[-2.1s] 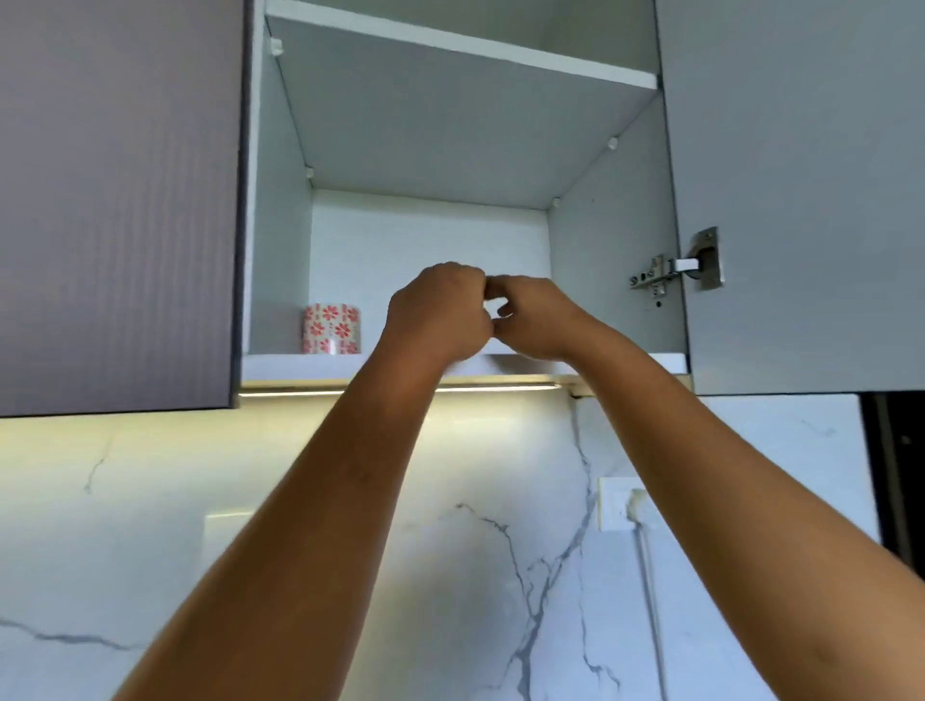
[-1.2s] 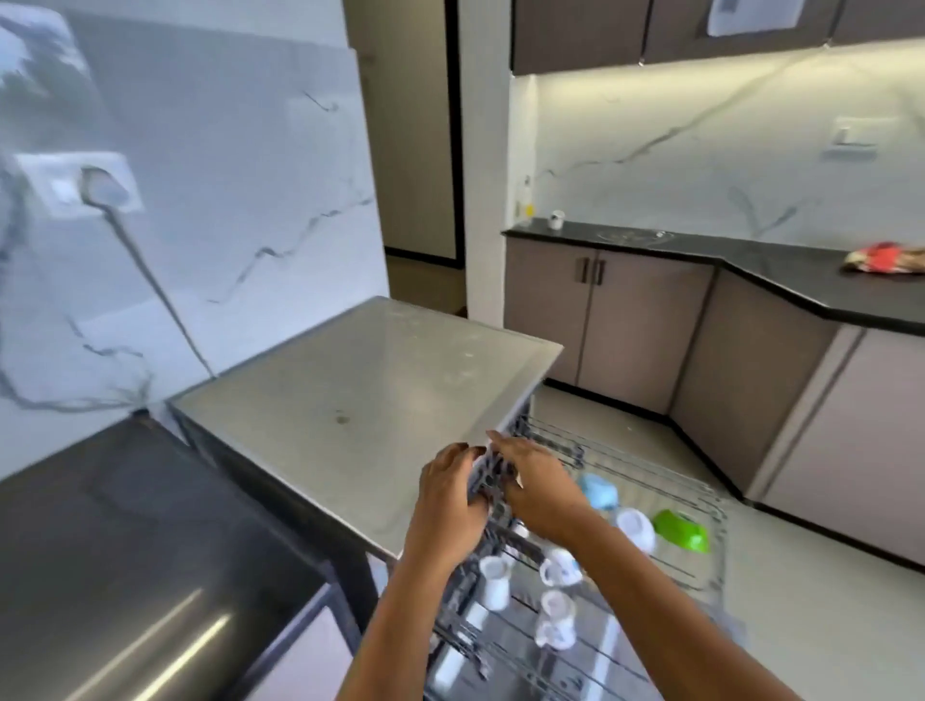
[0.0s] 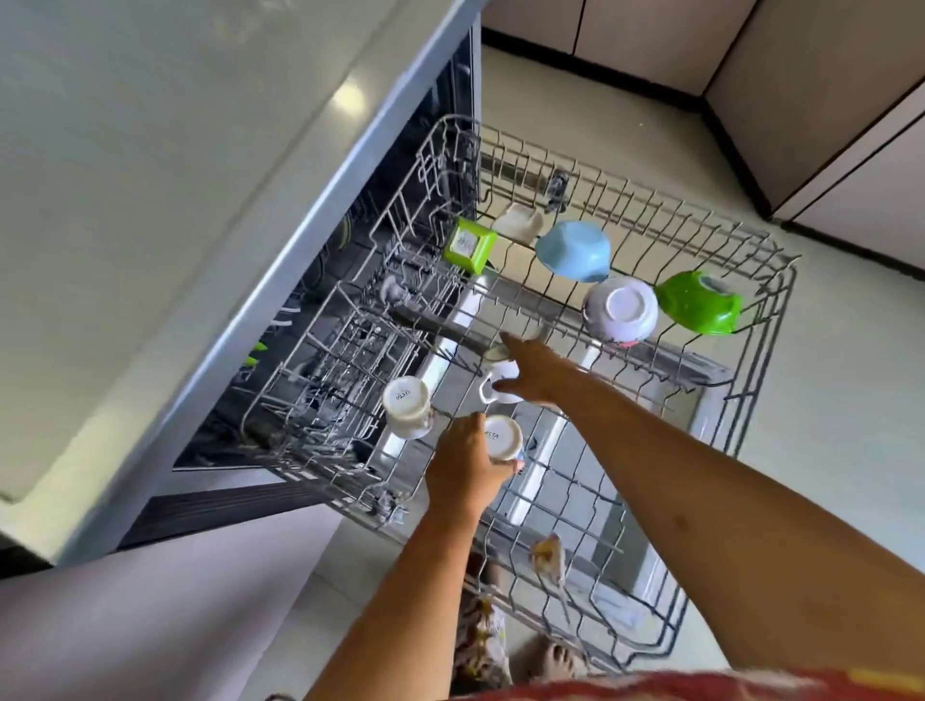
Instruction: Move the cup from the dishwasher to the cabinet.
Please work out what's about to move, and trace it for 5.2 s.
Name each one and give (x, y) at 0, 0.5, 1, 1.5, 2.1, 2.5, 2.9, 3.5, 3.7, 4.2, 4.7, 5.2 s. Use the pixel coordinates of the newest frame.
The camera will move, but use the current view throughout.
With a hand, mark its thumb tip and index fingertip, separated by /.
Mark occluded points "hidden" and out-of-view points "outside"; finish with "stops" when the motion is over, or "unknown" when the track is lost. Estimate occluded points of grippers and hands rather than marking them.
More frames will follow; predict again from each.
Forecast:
white cup with blue flowers: (500, 439) (470, 484) outside hidden hidden hidden hidden hidden hidden hidden hidden hidden
white cup with blue flowers: (502, 382) (538, 389) outside hidden hidden hidden hidden hidden hidden hidden hidden hidden
left hand: (522, 459)/(485, 418) (491, 485)/(460, 450) outside unknown
right hand: (495, 384)/(504, 331) (535, 382)/(534, 378) outside unknown

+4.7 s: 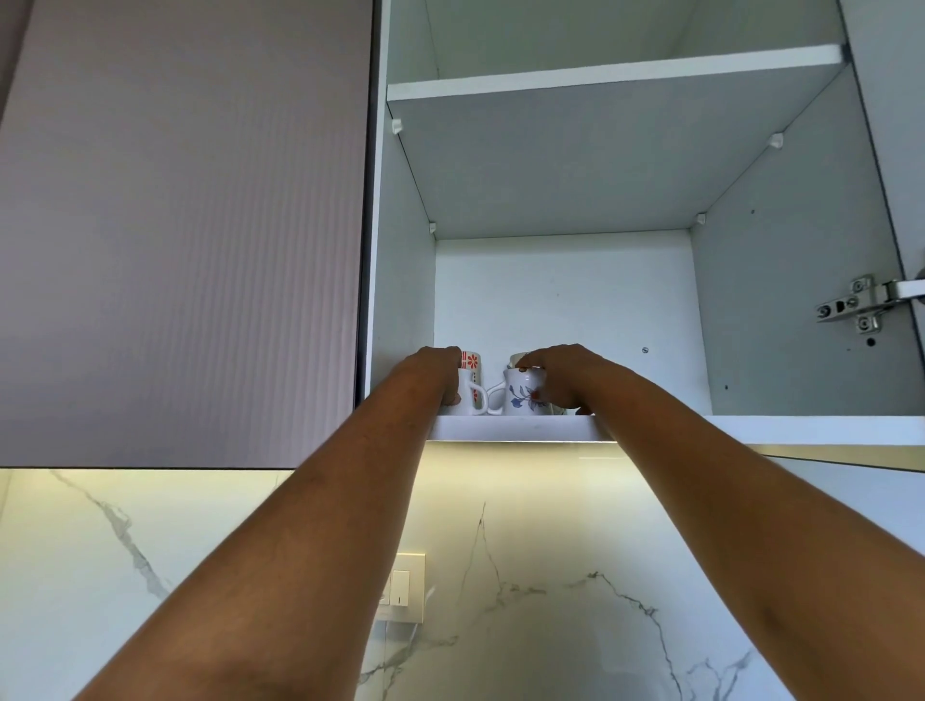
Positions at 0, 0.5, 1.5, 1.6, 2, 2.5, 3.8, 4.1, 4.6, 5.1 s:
left hand: (451, 395)/(448, 365) (455, 400)/(450, 362) (456, 371)/(471, 323) (482, 359)/(491, 331) outside unknown
right hand: (534, 393)/(517, 359) (534, 398)/(516, 355) (557, 378)/(543, 325) (557, 375)/(544, 339) outside unknown

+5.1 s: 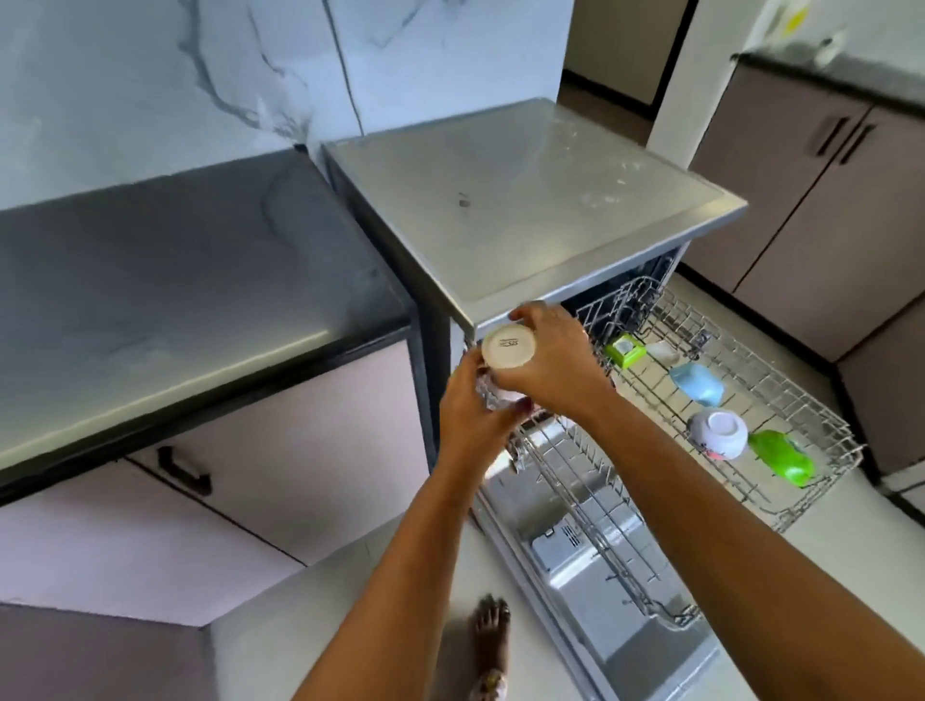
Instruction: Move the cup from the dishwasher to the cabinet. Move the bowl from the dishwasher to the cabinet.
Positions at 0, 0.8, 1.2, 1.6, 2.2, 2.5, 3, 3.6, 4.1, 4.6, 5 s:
plain white cup: (506, 361) outside hidden hidden hidden hidden outside hidden hidden hidden hidden
left hand: (541, 398)/(501, 345) outside unknown
right hand: (490, 377)/(509, 315) outside unknown

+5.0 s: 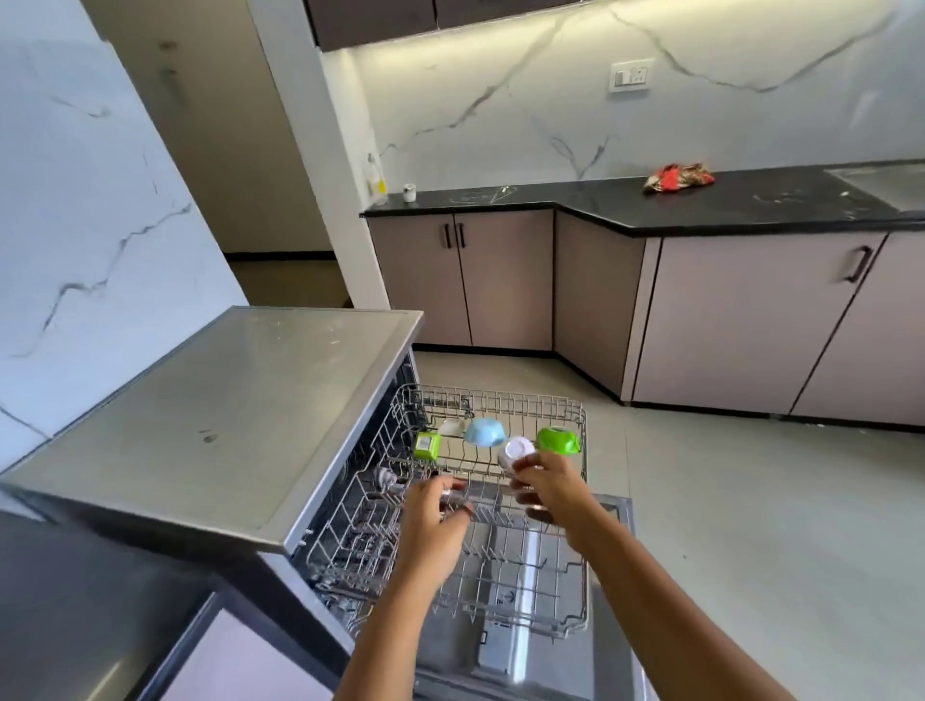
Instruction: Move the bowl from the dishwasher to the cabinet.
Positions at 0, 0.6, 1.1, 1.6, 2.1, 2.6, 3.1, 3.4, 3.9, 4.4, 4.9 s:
white bowl with red flowers: (516, 452) (516, 452) (516, 452) (520, 450) (523, 460) (511, 437) (483, 436) (432, 443) outside hidden hidden
green bowl: (558, 441) (558, 441) (549, 437) (555, 455) (559, 461) (552, 456) (528, 441) (458, 415) (85, 576) hidden hidden
left hand: (467, 507)/(464, 483) (523, 451)/(517, 440) (512, 427)/(508, 423) (518, 448)/(507, 436) (534, 468)/(512, 436) (524, 444)/(497, 417) (495, 420)/(461, 431) (458, 421)/(405, 445) outside unknown
right hand: (520, 474)/(512, 471) (592, 437)/(585, 431) (556, 418)/(551, 421) (547, 441)/(563, 431) (541, 449)/(564, 430) (534, 447)/(564, 423) (526, 422)/(532, 433) (478, 395)/(473, 404) (154, 509)/(56, 623) unknown

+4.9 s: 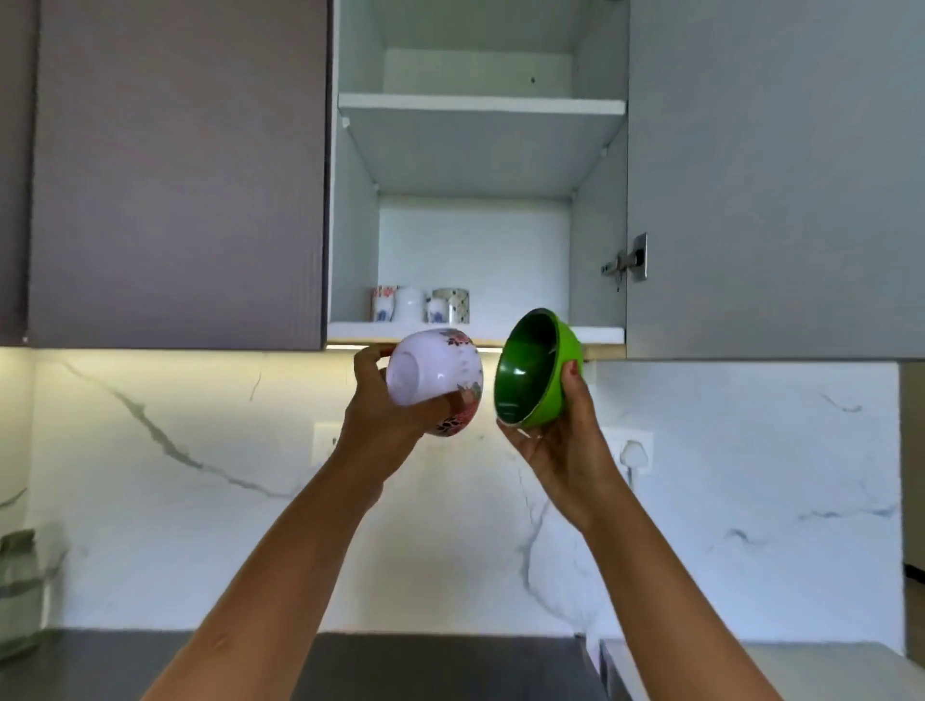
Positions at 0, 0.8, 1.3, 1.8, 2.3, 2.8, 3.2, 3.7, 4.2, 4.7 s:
white bowl with red flowers: (435, 382) (491, 309) (490, 323) (496, 325) (499, 326) (493, 327) (492, 326) (484, 327) (477, 327) hidden
green bowl: (536, 369) (547, 322) (542, 324) (543, 326) (535, 326) (546, 327) (541, 326) (534, 327) hidden hidden
left hand: (467, 393)/(402, 342) (509, 314)/(475, 283) (510, 319)/(503, 331) (504, 324)/(488, 317) (486, 330)/(501, 331) (477, 332)/(481, 330) (485, 348)/(477, 346) (501, 336)/(507, 335) (541, 311)/(534, 325) (593, 403)/(596, 382)
right hand: (557, 361)/(522, 354) (522, 328)/(561, 307) (528, 329)/(552, 313) (559, 330)/(557, 325) (553, 331)/(541, 326) (526, 328)/(507, 320) (567, 321)/(573, 327) (545, 337)/(553, 336) (553, 317)/(562, 335) (606, 391)/(586, 369)

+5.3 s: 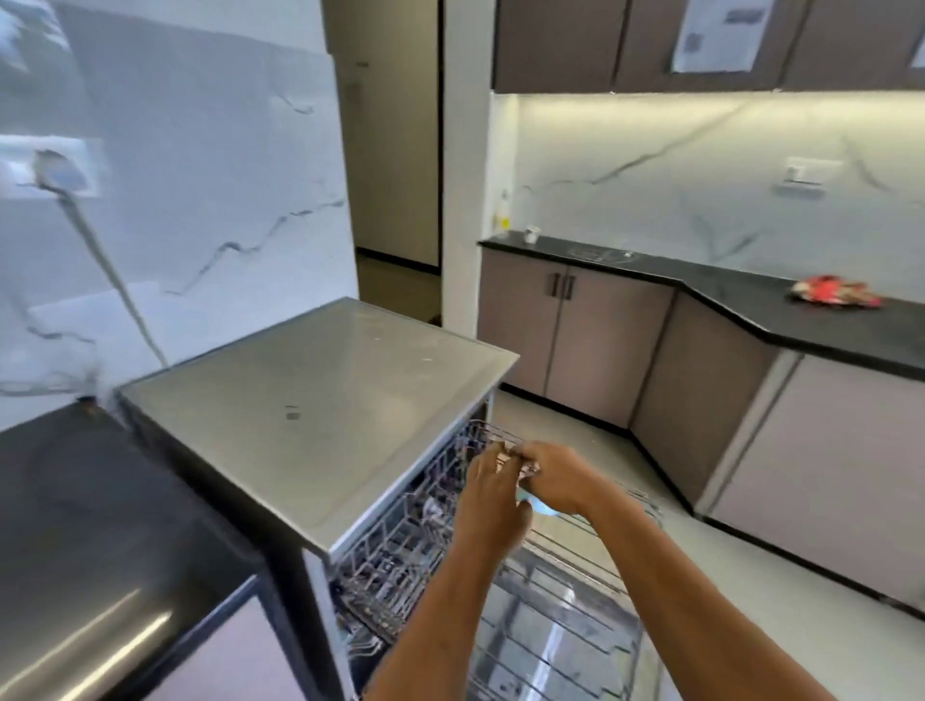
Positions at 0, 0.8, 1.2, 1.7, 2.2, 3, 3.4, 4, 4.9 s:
light blue bowl: (539, 503) (539, 503) (533, 498) (532, 503) (493, 516) (215, 503) outside hidden outside
left hand: (520, 491)/(524, 451) (499, 503)/(498, 483) (502, 499)/(500, 486) (495, 508)/(492, 499) (472, 504)/(486, 499) (125, 549)/(164, 518) outside unknown
right hand: (527, 480)/(510, 462) (549, 503)/(550, 490) (532, 495)/(549, 495) (515, 489)/(551, 489) (478, 513)/(512, 489) (145, 592)/(245, 439) outside unknown

